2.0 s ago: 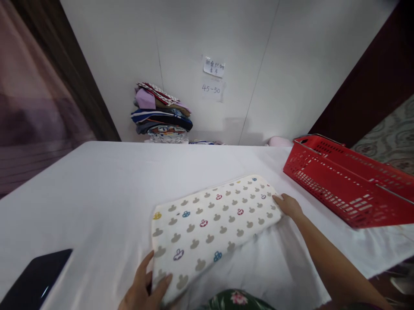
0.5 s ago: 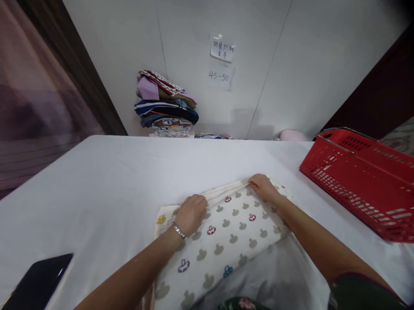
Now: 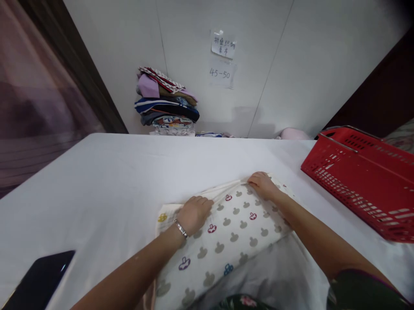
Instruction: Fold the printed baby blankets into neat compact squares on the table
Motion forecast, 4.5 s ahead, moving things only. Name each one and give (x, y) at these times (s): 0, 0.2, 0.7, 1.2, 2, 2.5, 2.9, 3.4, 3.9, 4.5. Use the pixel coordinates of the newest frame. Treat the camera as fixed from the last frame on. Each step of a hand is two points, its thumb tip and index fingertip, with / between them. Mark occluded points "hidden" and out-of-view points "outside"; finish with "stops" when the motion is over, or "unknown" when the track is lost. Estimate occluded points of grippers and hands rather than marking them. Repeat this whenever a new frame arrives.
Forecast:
left hand: (210, 208)/(212, 208) (210, 214)/(211, 215) (204, 196)/(203, 199) (204, 197)/(205, 197) (207, 194)/(207, 194) (208, 198)/(207, 197) (206, 199)/(209, 198) (209, 201)/(209, 199) (212, 206)/(213, 202) (210, 203)/(209, 201)

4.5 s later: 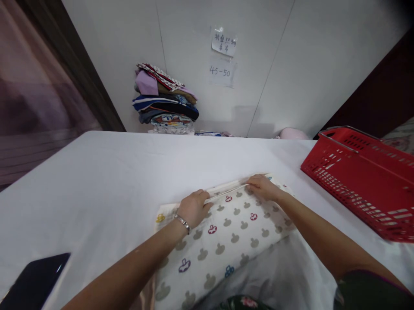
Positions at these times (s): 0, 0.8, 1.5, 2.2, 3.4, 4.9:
left hand: (210, 203)/(209, 201) (209, 198)/(208, 198) (210, 203)/(210, 202) (211, 202)/(210, 201) (208, 194)/(206, 194) (207, 195)/(207, 189)
right hand: (247, 186)/(246, 188) (248, 186)/(246, 188) (247, 187)/(246, 189) (247, 183)/(245, 186) (241, 180)/(239, 181) (263, 181)/(263, 173)

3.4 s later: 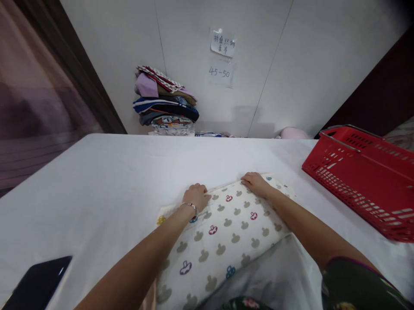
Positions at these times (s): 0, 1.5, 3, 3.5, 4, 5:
cream mushroom-print baby blanket: (223, 234) (224, 230) (243, 231) (244, 229) (246, 234) (237, 242)
left hand: (209, 196)/(207, 195) (208, 196)/(208, 190) (181, 196)/(177, 192) (164, 234)/(163, 236) (165, 214)/(169, 230) (162, 218)/(168, 217)
right hand: (242, 181)/(240, 182) (265, 182)/(264, 174) (195, 288)/(186, 252) (178, 271)/(179, 235) unknown

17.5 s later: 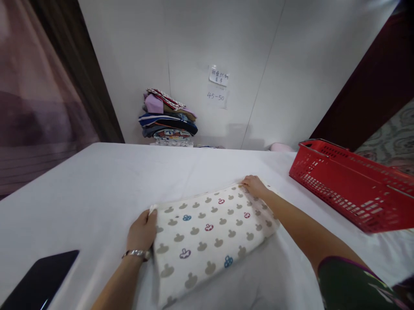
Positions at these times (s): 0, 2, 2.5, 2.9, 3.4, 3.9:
right hand: (242, 184)/(241, 186) (233, 190)/(239, 182) (242, 185)/(245, 178) (257, 190)/(259, 184) (265, 197)/(267, 190) (237, 196)/(237, 186)

